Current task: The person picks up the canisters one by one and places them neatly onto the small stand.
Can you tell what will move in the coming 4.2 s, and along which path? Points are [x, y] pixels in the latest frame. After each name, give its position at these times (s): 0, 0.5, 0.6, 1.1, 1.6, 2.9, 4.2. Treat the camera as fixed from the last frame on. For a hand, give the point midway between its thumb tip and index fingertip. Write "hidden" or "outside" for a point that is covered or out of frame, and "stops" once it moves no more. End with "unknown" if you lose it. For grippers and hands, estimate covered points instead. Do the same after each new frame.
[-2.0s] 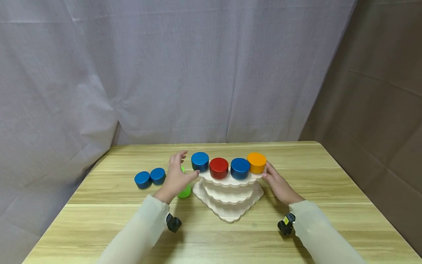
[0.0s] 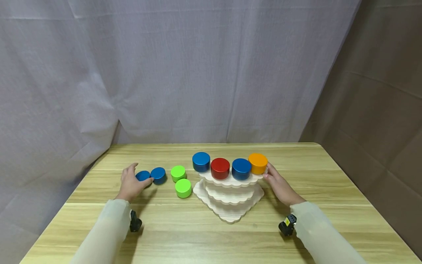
blue metal canister: [143, 178] [143, 178] [143, 178] [143, 178] [141, 177] [160, 170] [196, 191]
left hand: [152, 170] [152, 174] [151, 175] [152, 178] [150, 178] [170, 170] [205, 192]

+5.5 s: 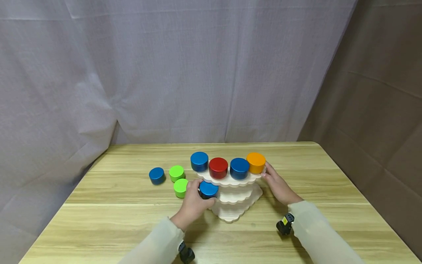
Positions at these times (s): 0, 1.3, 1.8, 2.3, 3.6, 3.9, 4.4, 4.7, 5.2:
left hand: [218, 190] [209, 188] [187, 178] [170, 170] [164, 174] [164, 175] [165, 176] [163, 175] [164, 172]

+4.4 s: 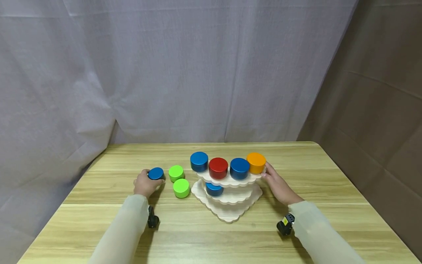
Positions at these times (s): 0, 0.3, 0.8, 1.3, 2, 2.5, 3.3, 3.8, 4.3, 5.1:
blue metal canister: [156, 175] [153, 174] [156, 171] [162, 172] [182, 182] [205, 195] [227, 205] [235, 204] [239, 200] [240, 197]
left hand: [164, 176] [162, 175] [164, 172] [171, 173] [191, 183] [214, 196] [237, 206] [243, 205] [248, 202] [248, 197]

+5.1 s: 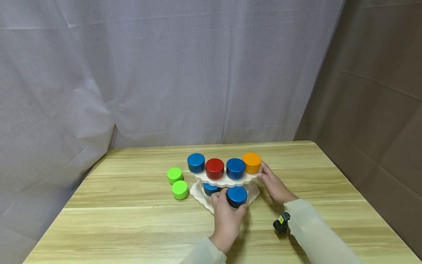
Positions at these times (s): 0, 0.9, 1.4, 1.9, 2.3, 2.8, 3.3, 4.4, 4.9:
left hand: [244, 196] [247, 198] [240, 199] [218, 194] [199, 189] [190, 185] [188, 187] stops

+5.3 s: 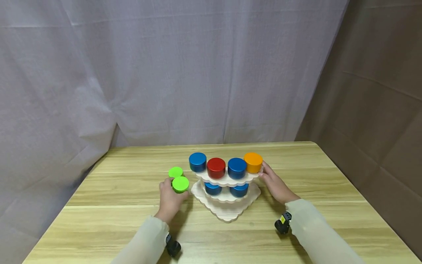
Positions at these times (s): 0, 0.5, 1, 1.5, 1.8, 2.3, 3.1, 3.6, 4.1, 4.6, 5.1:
lime green canister: [181, 185] [188, 188] [191, 193] [194, 194] [197, 194] [200, 193] [203, 192] stops
left hand: [190, 186] [198, 189] [201, 194] [203, 196] [205, 196] [209, 195] [213, 193] [212, 191] [199, 187] [185, 177] [185, 174]

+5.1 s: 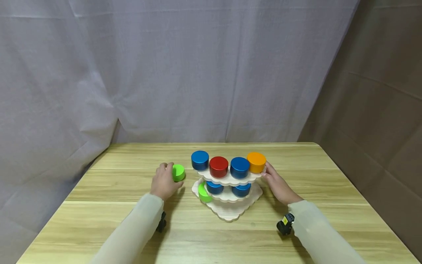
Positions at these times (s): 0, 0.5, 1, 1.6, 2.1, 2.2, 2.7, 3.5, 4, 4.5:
lime green canister: [178, 172] [177, 172] [179, 171] [176, 169] [174, 169] [174, 170] [176, 174] [192, 186] [203, 198] [212, 212]
left hand: [186, 173] [185, 171] [186, 172] [183, 171] [182, 171] [182, 172] [185, 175] [202, 188] [212, 201] [222, 213]

